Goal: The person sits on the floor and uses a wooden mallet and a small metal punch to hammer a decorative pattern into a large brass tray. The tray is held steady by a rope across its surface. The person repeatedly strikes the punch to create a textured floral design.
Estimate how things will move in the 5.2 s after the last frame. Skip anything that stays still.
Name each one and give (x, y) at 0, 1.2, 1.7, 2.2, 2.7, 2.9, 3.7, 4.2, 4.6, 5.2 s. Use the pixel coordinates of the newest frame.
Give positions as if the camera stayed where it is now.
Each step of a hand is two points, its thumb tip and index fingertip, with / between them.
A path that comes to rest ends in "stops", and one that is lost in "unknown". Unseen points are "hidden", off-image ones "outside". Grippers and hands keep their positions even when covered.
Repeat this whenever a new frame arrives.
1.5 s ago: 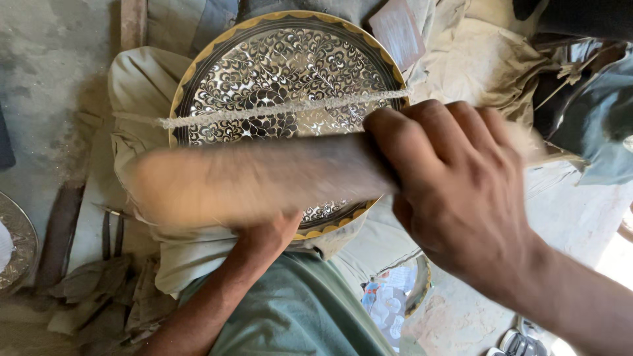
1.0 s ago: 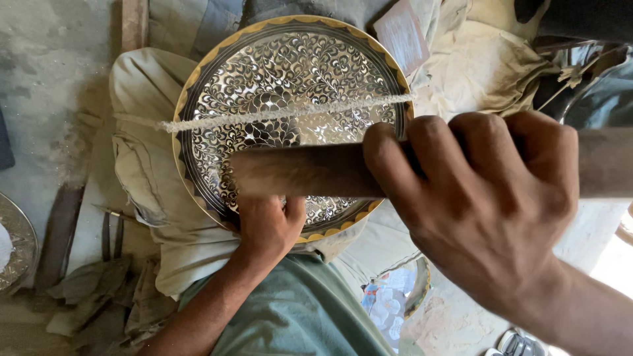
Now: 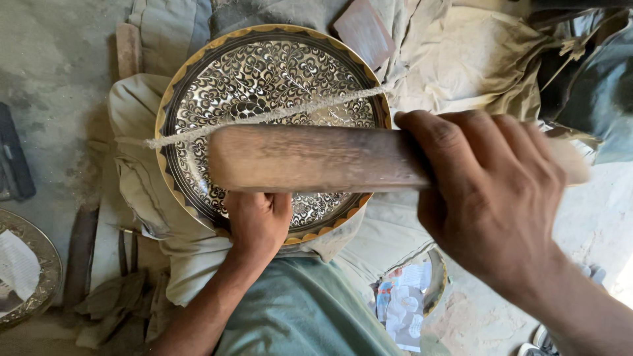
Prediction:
wooden mallet stick: (396, 160) (377, 122) (367, 106) (406, 134) (409, 141) (424, 148) (424, 119) (410, 144) (435, 120) (410, 142)
small metal punch: hidden (280, 166) (279, 165) (283, 170) (293, 164) (297, 163) (301, 165) stops
left hand: (283, 182)/(279, 182) (298, 168)/(286, 164) (298, 168)/(286, 161) (296, 169)/(286, 165) (304, 173)/(295, 167) (306, 170)/(295, 168) (313, 173)/(303, 169) (314, 175)/(304, 167) (314, 173)/(304, 163) (313, 172)/(306, 161)
right hand: (432, 148)/(415, 114) (418, 133)/(397, 87) (388, 128)/(391, 94) (423, 130)/(401, 105) (423, 138)/(406, 111) (440, 146)/(429, 120) (421, 151)/(432, 109) (438, 155)/(428, 124) (414, 151)/(428, 122) (438, 152)/(426, 127)

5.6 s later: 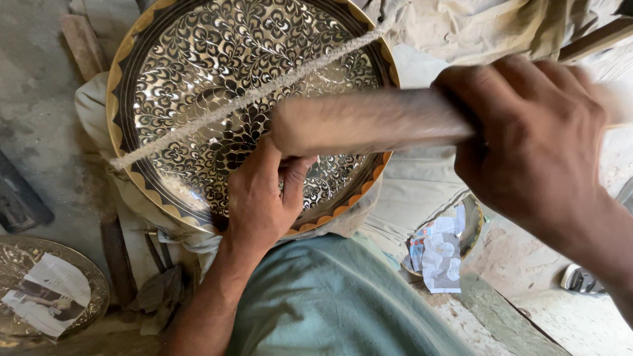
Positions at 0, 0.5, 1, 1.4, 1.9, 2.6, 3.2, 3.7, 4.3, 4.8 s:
wooden mallet stick: (445, 116) (464, 141) (456, 131) (442, 130) (444, 132) (453, 138) (453, 163) (445, 165) (433, 163) (437, 154)
small metal punch: (287, 158) (296, 144) (316, 156) (317, 151) (318, 154) (320, 153) (327, 159) (318, 165) (322, 163) (328, 163)
left hand: (315, 155)/(302, 148) (317, 161)/(304, 143) (322, 171)/(317, 146) (322, 169)/(316, 146) (322, 169)/(321, 139) (323, 169)/(322, 145) (323, 174)/(327, 157) (320, 183)/(322, 153) (316, 180)/(326, 157) (314, 178)/(329, 155)
right hand: (471, 123)/(452, 89) (491, 149)/(485, 127) (472, 124)/(467, 119) (456, 140)/(453, 118) (449, 145)/(451, 123) (453, 155)/(461, 129) (461, 160)/(465, 150) (460, 168)/(462, 151) (444, 171)/(444, 155) (426, 169)/(439, 149)

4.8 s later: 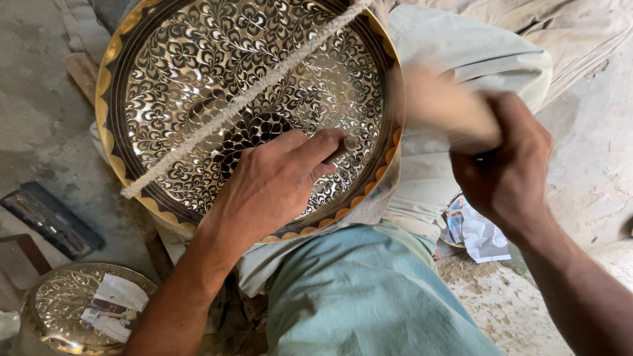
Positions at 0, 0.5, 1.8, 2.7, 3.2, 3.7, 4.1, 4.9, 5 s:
wooden mallet stick: (465, 117) (497, 122) (473, 189) (408, 226) (408, 226) (408, 226) (414, 186) (528, 103) (501, 103)
small metal punch: (341, 148) (343, 150) (371, 171) (183, 328) (192, 286) (192, 266) (240, 225) (317, 149) (326, 142)
left hand: (330, 167)/(341, 139) (331, 169)/(340, 139) (330, 172)/(362, 158) (226, 316)/(205, 315) (230, 281)/(208, 273) (230, 262)/(207, 253) (270, 213)/(247, 213) (328, 166)/(319, 135) (330, 162)/(322, 136)
right hand: (453, 136)/(466, 111) (451, 143)/(466, 119) (442, 213)/(450, 191) unknown

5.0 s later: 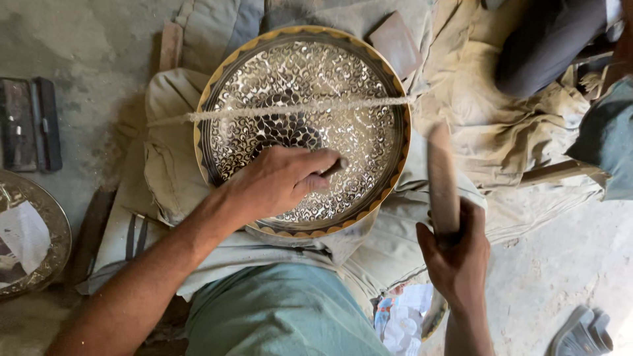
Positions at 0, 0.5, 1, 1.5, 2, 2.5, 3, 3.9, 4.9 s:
wooden mallet stick: (445, 203) (474, 191) (419, 202) (433, 201) (461, 199) (409, 217) (435, 145) (442, 154) (377, 141)
small metal punch: (334, 167) (337, 171) (339, 169) (341, 171) (341, 174) (340, 176) (265, 177) (267, 168) hidden
left hand: (329, 182)/(334, 162) (326, 185)/(332, 167) (328, 186)/(338, 165) (328, 185)/(337, 167) (328, 184)/(340, 170) (324, 182)/(338, 169) (287, 177)/(272, 171) (287, 170)/(274, 164) (286, 184)/(277, 181)
right hand: (425, 228)/(451, 204) (429, 228)/(450, 189) (426, 226)/(443, 199) (429, 224)/(442, 193) (415, 225)/(439, 198) (424, 242)/(431, 210) (442, 183)/(457, 143) (438, 154)/(415, 120) (388, 135)/(375, 107)

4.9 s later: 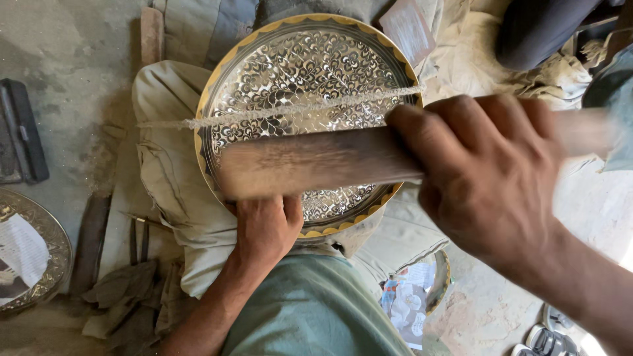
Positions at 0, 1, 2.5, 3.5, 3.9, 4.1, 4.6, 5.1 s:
wooden mallet stick: (410, 152) (393, 158) (378, 151) (458, 150) (460, 156) (464, 156) (420, 137) (446, 153)
small metal punch: hidden hidden hidden (290, 168) (291, 166) (292, 167) (294, 155) (296, 158)
left hand: (298, 184)/(288, 181) (297, 182)/(289, 173) (291, 177)/(281, 170) (310, 166)/(297, 150) (309, 166)/(296, 154) (309, 166)/(296, 150) stops
right hand: (414, 138)/(403, 112) (433, 148)/(410, 126) (421, 159)/(417, 104) (456, 155)/(439, 110) (456, 157)/(433, 121) (461, 153)/(443, 114) (454, 149)/(432, 118) (454, 160)/(436, 120)

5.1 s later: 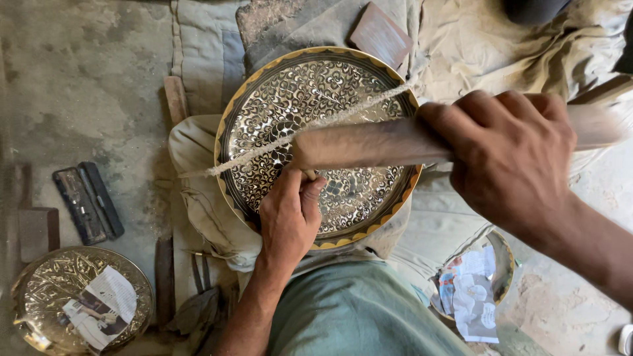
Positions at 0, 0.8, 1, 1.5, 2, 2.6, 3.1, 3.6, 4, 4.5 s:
wooden mallet stick: (450, 138) (495, 63) (518, 168) (500, 230) (484, 165) (472, 139) (450, 135) (447, 136) (484, 156) (458, 153)
small metal punch: (310, 175) (313, 155) (313, 161) (309, 183) (337, 170) (338, 172) (339, 170) (339, 170) (345, 176) (342, 171)
left hand: (322, 178)/(310, 166) (322, 169)/(312, 151) (318, 173)/(309, 157) (329, 200)/(309, 177) (353, 185)/(340, 173) stops
right hand: (461, 144)/(431, 110) (464, 138)/(488, 83) (505, 168)/(488, 140) (474, 241)/(491, 224) (491, 186)/(512, 144) (469, 154)/(464, 114) (474, 153)/(467, 111) (471, 163)/(469, 117) (475, 167)/(473, 129) (481, 167)/(479, 135)

